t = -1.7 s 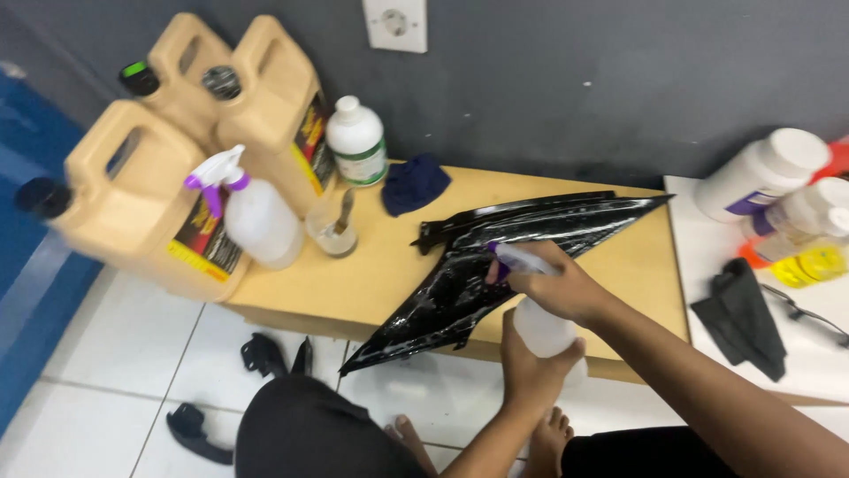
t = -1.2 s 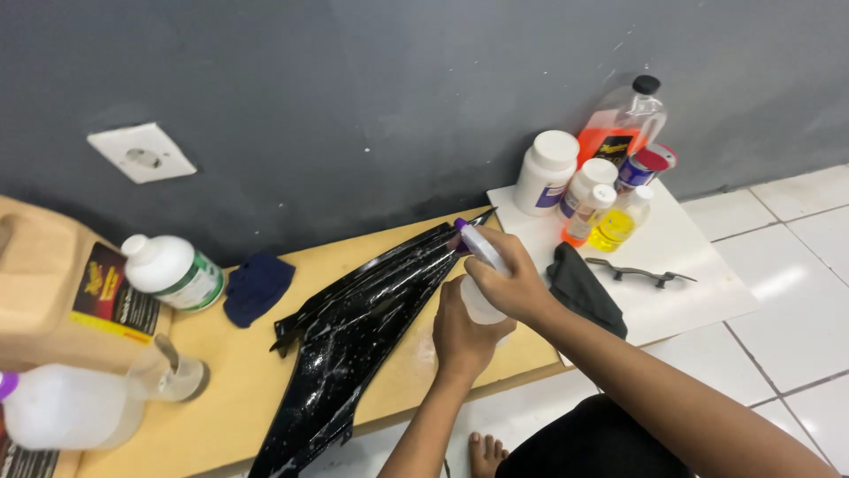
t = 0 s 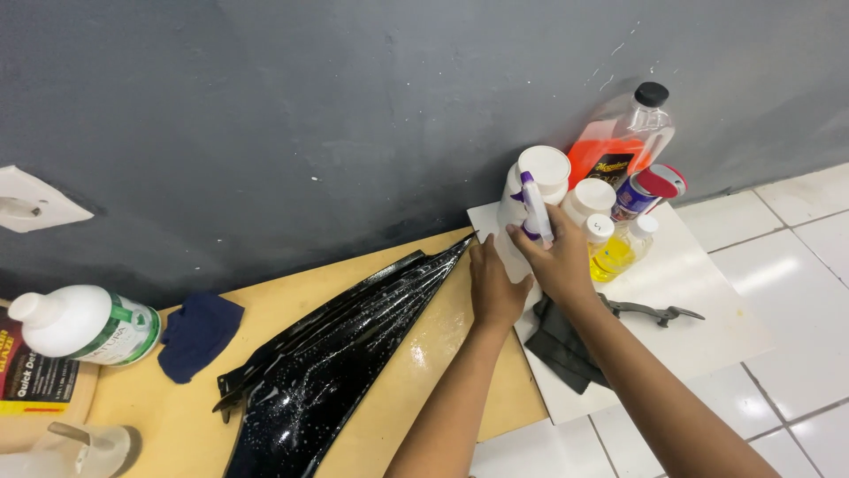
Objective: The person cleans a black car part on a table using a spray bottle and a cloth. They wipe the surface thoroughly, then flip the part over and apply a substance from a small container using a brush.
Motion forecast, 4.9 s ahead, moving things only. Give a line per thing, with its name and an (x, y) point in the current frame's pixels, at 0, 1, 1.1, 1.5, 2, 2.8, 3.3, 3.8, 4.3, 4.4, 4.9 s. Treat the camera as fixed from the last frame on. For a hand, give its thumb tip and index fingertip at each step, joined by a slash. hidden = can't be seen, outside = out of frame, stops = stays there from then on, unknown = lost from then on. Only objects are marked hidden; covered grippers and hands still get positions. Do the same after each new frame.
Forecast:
dark gray wiping cloth: (565, 348) (525, 341) (485, 341) (355, 345) (288, 401) (299, 371) (290, 376) (298, 352) (344, 328) (396, 299) (353, 357)
glossy black vehicle body panel: (325, 365) (326, 363) (324, 365) (327, 368) (334, 353) (320, 381) (312, 389) (313, 382) (316, 380) (315, 380) (324, 370)
left hand: (530, 279)/(490, 236) (291, 463)/(206, 419) outside/(212, 431) outside/(239, 431) outside/(239, 428) outside/(230, 437) outside/(223, 440) outside/(221, 443) outside/(220, 446) outside/(220, 445) outside/(235, 432)
right hand: (506, 226)/(527, 206) (521, 331)/(519, 297) (486, 330)/(478, 296) (344, 330)/(344, 297) (307, 412)/(266, 390) (307, 378)/(284, 349) (299, 400)/(280, 367) (302, 367)/(287, 340) (368, 335)/(345, 321) (405, 292)/(394, 274) (362, 359)/(345, 337)

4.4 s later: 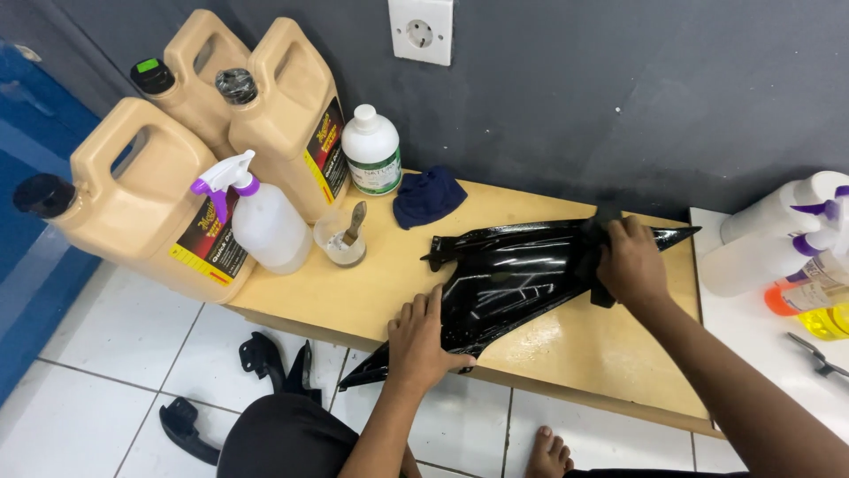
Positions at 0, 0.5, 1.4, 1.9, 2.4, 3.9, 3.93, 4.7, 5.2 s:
dark gray wiping cloth: (601, 252) (553, 279) (646, 230) (661, 224) (608, 228) (483, 262) (482, 262) (437, 268) (499, 253)
right hand: (608, 251)/(608, 231) (558, 284)/(552, 259) (632, 224)/(664, 213) (636, 213)/(687, 216) (571, 224)/(599, 217) (478, 237)/(489, 237) (474, 238)/(486, 239) (447, 235)/(441, 236) (513, 230)/(492, 217)

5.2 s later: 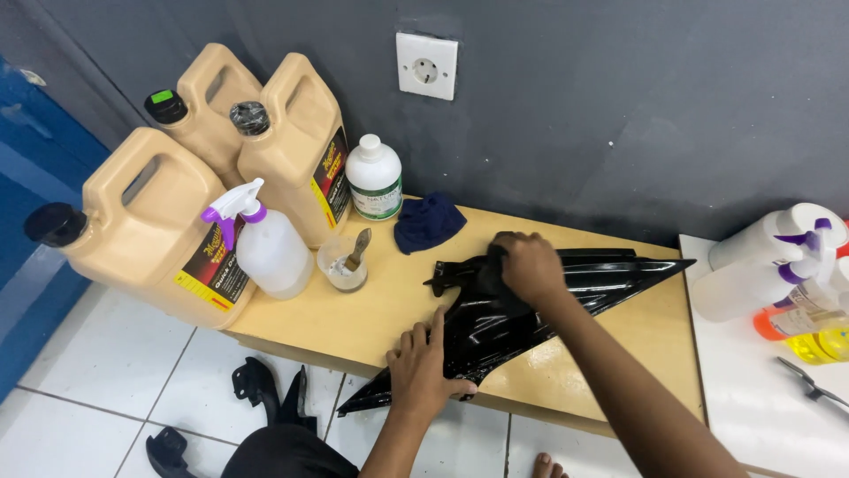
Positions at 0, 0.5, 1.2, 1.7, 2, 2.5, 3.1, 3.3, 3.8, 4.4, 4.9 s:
dark gray wiping cloth: (501, 279) (462, 290) (445, 297) (453, 286) (448, 293) (462, 282) (545, 274) (619, 279) (556, 298) (557, 290) (602, 282)
right hand: (515, 257)/(494, 244) (453, 274)/(451, 267) (442, 267)/(449, 273) (443, 267)/(444, 257) (430, 278)/(433, 273) (480, 265)/(483, 266) (550, 256)/(561, 251) (619, 270)/(636, 246) (544, 323)/(552, 279) (543, 313)/(555, 268) (590, 295)/(618, 256)

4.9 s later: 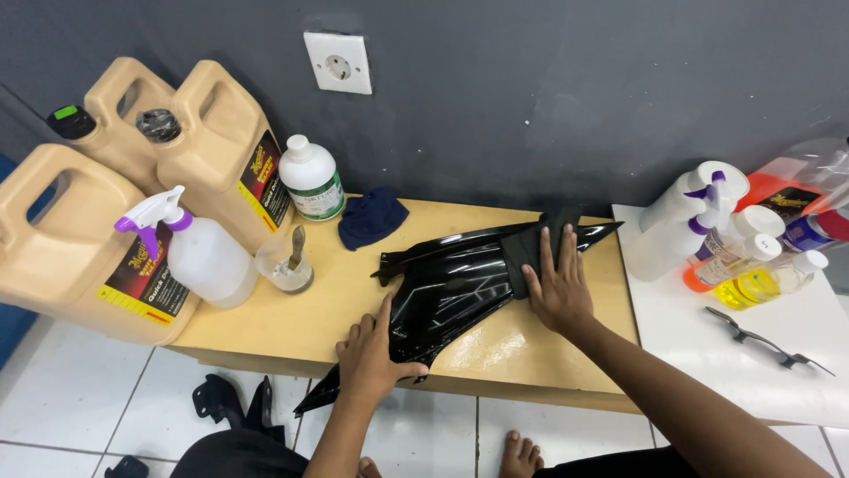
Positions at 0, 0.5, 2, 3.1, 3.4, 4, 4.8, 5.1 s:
dark gray wiping cloth: (536, 256) (439, 299) (435, 306) (391, 334) (404, 310) (385, 344) (430, 345) (403, 367)
left hand: (429, 370)/(387, 295) (426, 371)/(386, 296) (424, 374)/(381, 294) (386, 392)/(370, 338) (389, 390)/(371, 324) (385, 390)/(354, 319) (390, 388)/(366, 329) (386, 387)/(371, 331)
right hand: (525, 269)/(548, 230) (453, 332)/(429, 306) (451, 335)/(432, 309) (412, 369)/(381, 348) (407, 365)/(396, 318) (398, 413)/(376, 354) (448, 354)/(443, 350) (427, 382)/(421, 382)

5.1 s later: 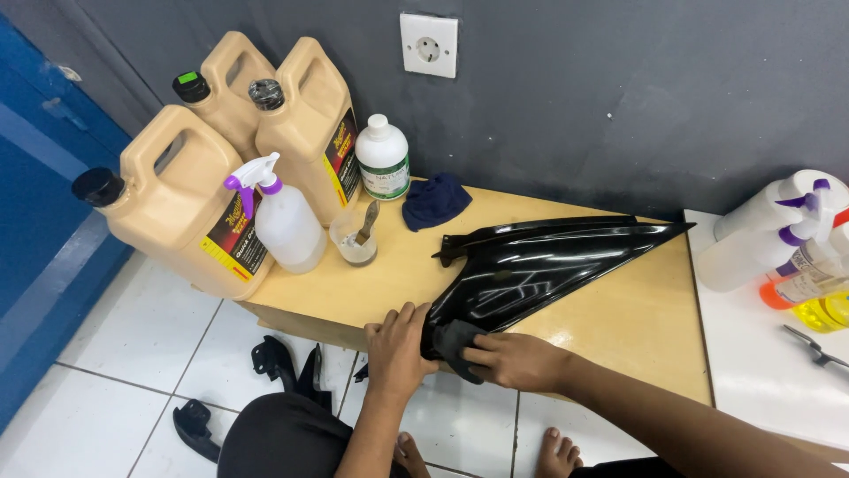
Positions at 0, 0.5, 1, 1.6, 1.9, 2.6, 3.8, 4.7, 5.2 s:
dark gray wiping cloth: (458, 347) (450, 345) (457, 345) (505, 326) (484, 342) (513, 327) (451, 349) (494, 303) (403, 339)
left hand: (437, 365)/(429, 309) (433, 362)/(427, 309) (433, 363)/(427, 308) (437, 368)/(430, 314) (437, 369)/(429, 313) (438, 370)/(430, 314) (435, 370)/(431, 313) (449, 367)/(442, 370) (436, 373)/(430, 365)
right hand: (480, 364)/(474, 363) (471, 369)/(464, 365) (482, 367)/(473, 365) (528, 337)/(520, 337) (498, 349)/(494, 351) (528, 323)/(526, 331) (470, 357)/(465, 354) (505, 319)/(496, 295) (414, 352)/(402, 339)

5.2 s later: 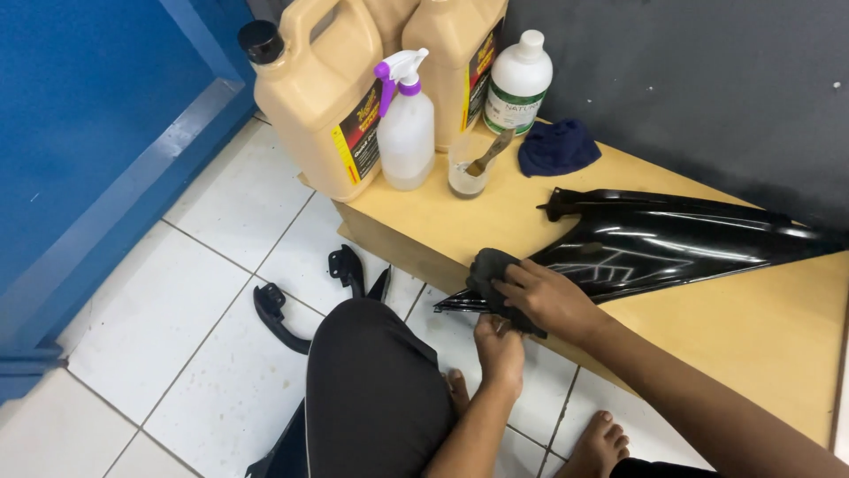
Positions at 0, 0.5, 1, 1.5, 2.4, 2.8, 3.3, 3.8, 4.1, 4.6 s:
dark gray wiping cloth: (496, 283) (501, 289) (506, 285) (459, 287) (454, 291) (480, 287) (449, 288) (528, 293) (482, 289) (462, 280)
left hand: (517, 325)/(513, 315) (525, 321)/(520, 314) (517, 308)/(512, 312) (524, 305)/(518, 296) (523, 315)/(519, 303) (521, 309)/(517, 304) (521, 312)/(517, 300) (514, 316)/(516, 301) (519, 327)/(512, 296) (527, 316)/(509, 297)
right hand: (504, 298)/(496, 283) (519, 296)/(514, 300) (538, 282)/(530, 293) (489, 296)/(489, 303) (486, 315)/(481, 305) (511, 291)/(502, 293) (476, 294)/(476, 304) (555, 303)/(558, 308) (502, 299)/(503, 306) (489, 288)/(475, 292)

